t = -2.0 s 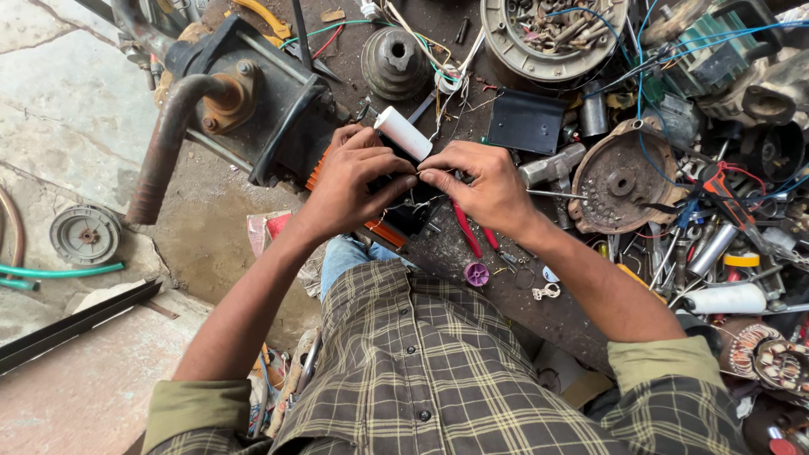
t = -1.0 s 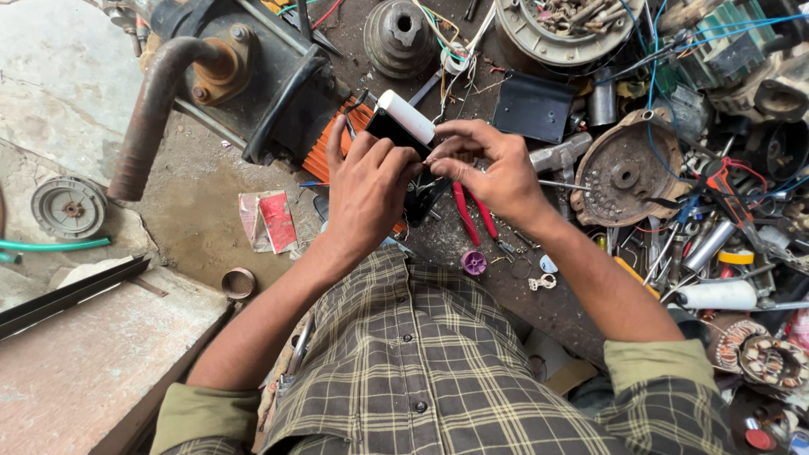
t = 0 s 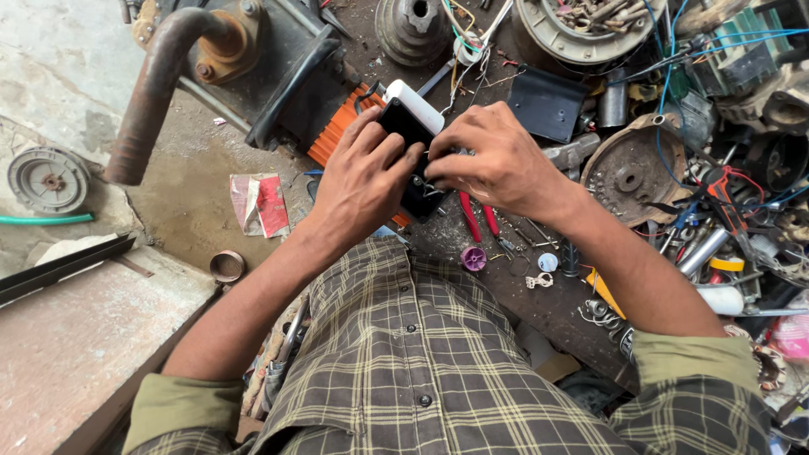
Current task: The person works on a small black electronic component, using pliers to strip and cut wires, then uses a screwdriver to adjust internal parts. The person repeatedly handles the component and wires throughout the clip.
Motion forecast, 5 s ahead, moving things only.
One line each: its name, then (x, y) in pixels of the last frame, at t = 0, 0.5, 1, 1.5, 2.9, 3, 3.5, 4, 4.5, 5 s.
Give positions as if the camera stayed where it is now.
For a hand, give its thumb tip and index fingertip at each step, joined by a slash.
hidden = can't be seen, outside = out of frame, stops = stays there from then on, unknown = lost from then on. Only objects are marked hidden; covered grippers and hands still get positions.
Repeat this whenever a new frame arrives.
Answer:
thin wire with bare copper end: (425, 157) (445, 164) (447, 168) (451, 168) (450, 167) (450, 165) (448, 166) (450, 168) (446, 163) (446, 162)
left hand: (403, 172)/(419, 146) (430, 171)/(435, 165) (435, 170)/(437, 161) (440, 176)/(442, 166) (437, 175)/(437, 165) (438, 173)/(437, 161) (436, 173)/(435, 159) (439, 172)/(437, 163) (435, 167)/(433, 157) (443, 171)/(437, 164)
right hand: (442, 189)/(433, 173) (452, 171)/(454, 159) (455, 166)/(457, 154) (457, 165)/(457, 153) (466, 173)/(463, 161) (463, 176)/(461, 165) (453, 193)/(454, 181) (455, 159)/(457, 148) (457, 181)/(462, 171) (450, 148)/(453, 139)

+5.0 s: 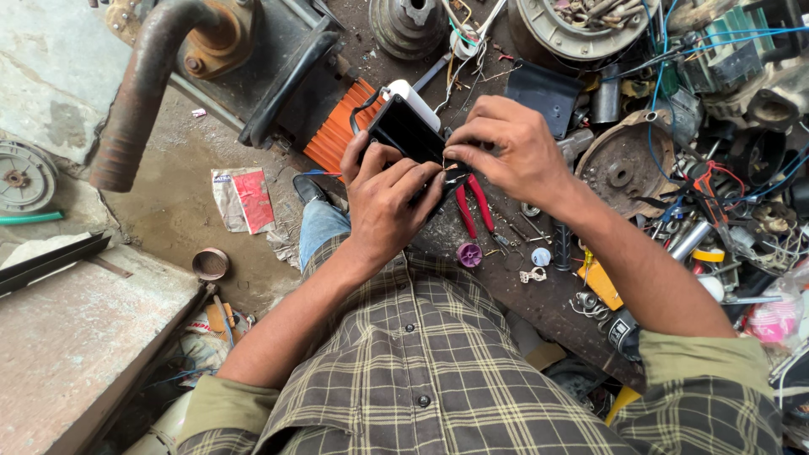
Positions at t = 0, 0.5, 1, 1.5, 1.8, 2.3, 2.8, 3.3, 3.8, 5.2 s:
right hand: (450, 152)/(453, 142) (458, 183)/(456, 168) (457, 163)/(459, 154) (449, 158)/(451, 145) (454, 172)/(459, 159) (447, 153)/(450, 144) (446, 162)/(449, 147) (456, 182)/(457, 167) (453, 171)/(460, 158) (453, 173)/(459, 162)

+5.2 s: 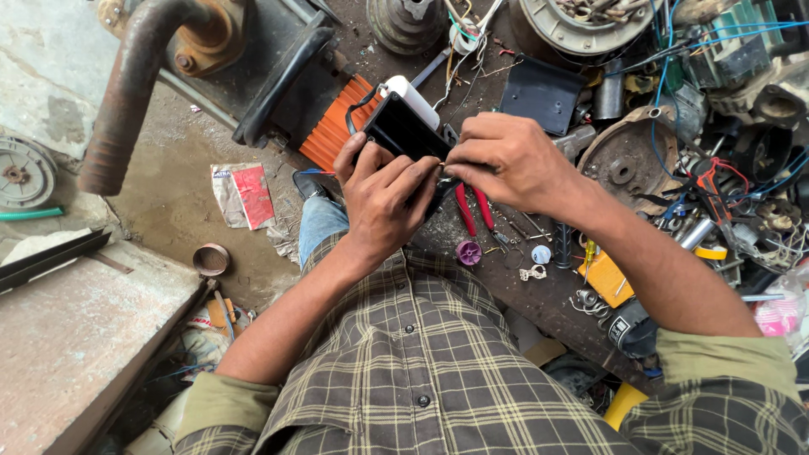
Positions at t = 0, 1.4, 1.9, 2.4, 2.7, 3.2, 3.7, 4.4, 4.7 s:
red-handled pliers: (469, 201) (469, 201) (469, 201) (469, 201) (469, 201) (469, 201) (469, 201) (467, 186) (466, 180)
thin wire with bare copper end: (442, 163) (445, 165) (443, 162) (443, 166) (448, 165) (451, 170) (455, 162) (471, 171) (468, 170)
left hand: (437, 172)/(433, 161) (440, 174)/(435, 164) (439, 177)/(437, 165) (438, 175)/(434, 164) (441, 180)/(441, 158) (441, 179)/(442, 166) (435, 182)/(440, 164) (456, 175)/(457, 168) (452, 176)/(452, 168)
right hand: (453, 173)/(459, 161) (453, 165)/(457, 154) (449, 163)/(458, 153) (452, 178)/(452, 162) (450, 175)/(462, 166) (459, 164)/(465, 172) (459, 168)/(471, 150) (455, 222)/(476, 208) (460, 212)/(473, 204)

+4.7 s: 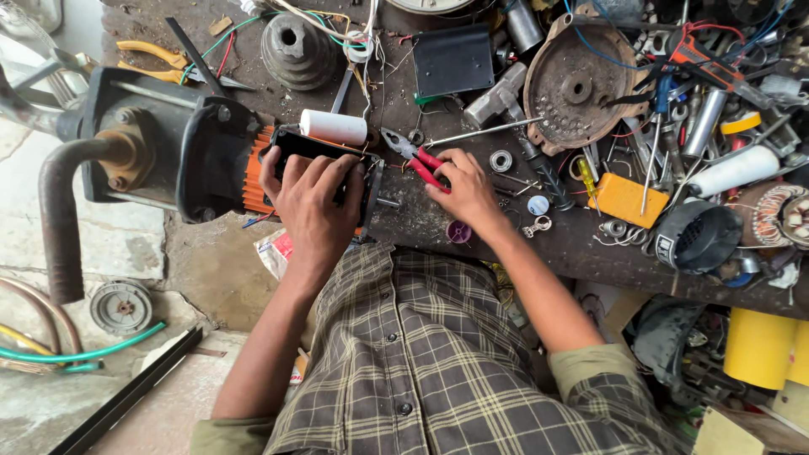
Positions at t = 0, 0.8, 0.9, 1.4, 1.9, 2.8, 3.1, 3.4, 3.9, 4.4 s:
red-handled pliers: (418, 158) (420, 160) (422, 160) (457, 159) (504, 75) (436, 113) (471, 99) (489, 76) (448, 101) (406, 127)
thin wire with bare copper end: (369, 155) (371, 157) (374, 157) (371, 154) (364, 148) (345, 145) (343, 146) (348, 147) (343, 146) (338, 152)
left hand: (357, 167)/(352, 161) (359, 165)/(354, 158) (365, 169)/(360, 161) (364, 162)/(358, 159) (360, 162)/(353, 159) (345, 158)/(338, 153) stops
right hand: (427, 189)/(436, 176) (431, 202)/(440, 171) (429, 192)/(435, 163) (481, 145)/(481, 151) (510, 113)/(506, 88) (454, 147)/(461, 124) (483, 130)/(486, 118) (485, 145)/(492, 98) (458, 134)/(481, 120) (440, 160)/(454, 131)

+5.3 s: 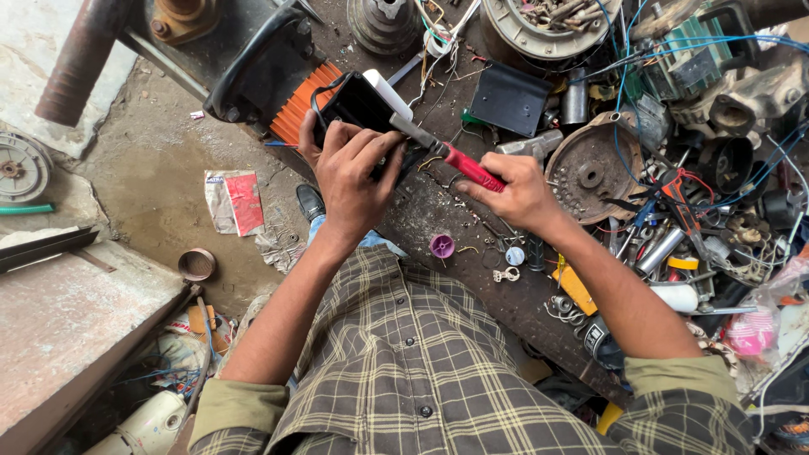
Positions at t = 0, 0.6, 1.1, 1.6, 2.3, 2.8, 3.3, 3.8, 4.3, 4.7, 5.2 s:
red-handled pliers: (449, 153) (448, 151) (486, 129) (498, 154) (488, 143) (487, 151) (514, 124) (482, 145) (482, 140) (480, 141) (500, 139)
right hand: (461, 189)/(489, 183) (457, 187)/(487, 180) (482, 166)/(510, 169) (505, 192)/(525, 189) (533, 140)/(550, 147) (520, 180)/(553, 159) (539, 173)/(576, 152) (537, 138)/(559, 140) (534, 133)/(556, 132) (521, 158)/(561, 142) (535, 167)/(567, 164)

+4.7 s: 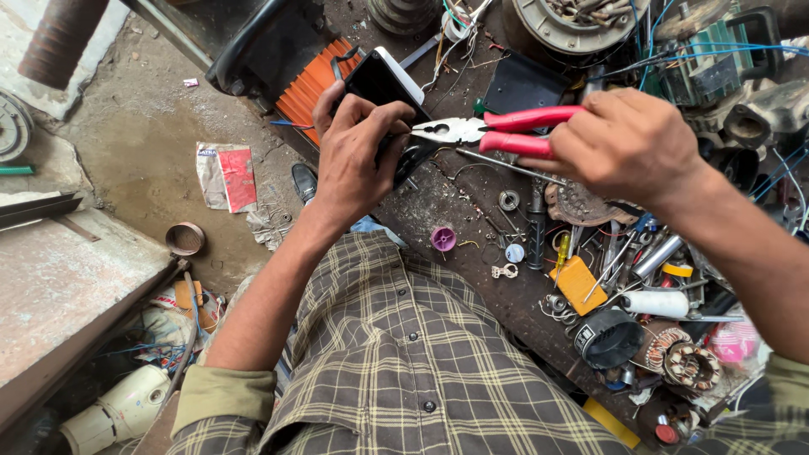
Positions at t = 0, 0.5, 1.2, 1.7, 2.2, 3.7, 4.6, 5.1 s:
red-handled pliers: (490, 133) (511, 133) (499, 131) (494, 141) (525, 147) (478, 190) stops
thin wire with bare copper end: (411, 131) (417, 133) (417, 130) (417, 131) (429, 157) stops
left hand: (406, 139)/(410, 111) (407, 139)/(408, 125) (407, 131)/(410, 123) (406, 134)/(407, 129) (346, 119)/(354, 103) (318, 172)/(315, 175) (390, 193)/(402, 146) (386, 204)/(391, 149)
right hand: (536, 154)/(580, 141) (549, 165)/(581, 164) (548, 143)/(579, 139) (531, 170)/(579, 159) (533, 179)/(534, 192) (575, 259)/(575, 262) (548, 262)/(558, 258) (545, 268)/(558, 259)

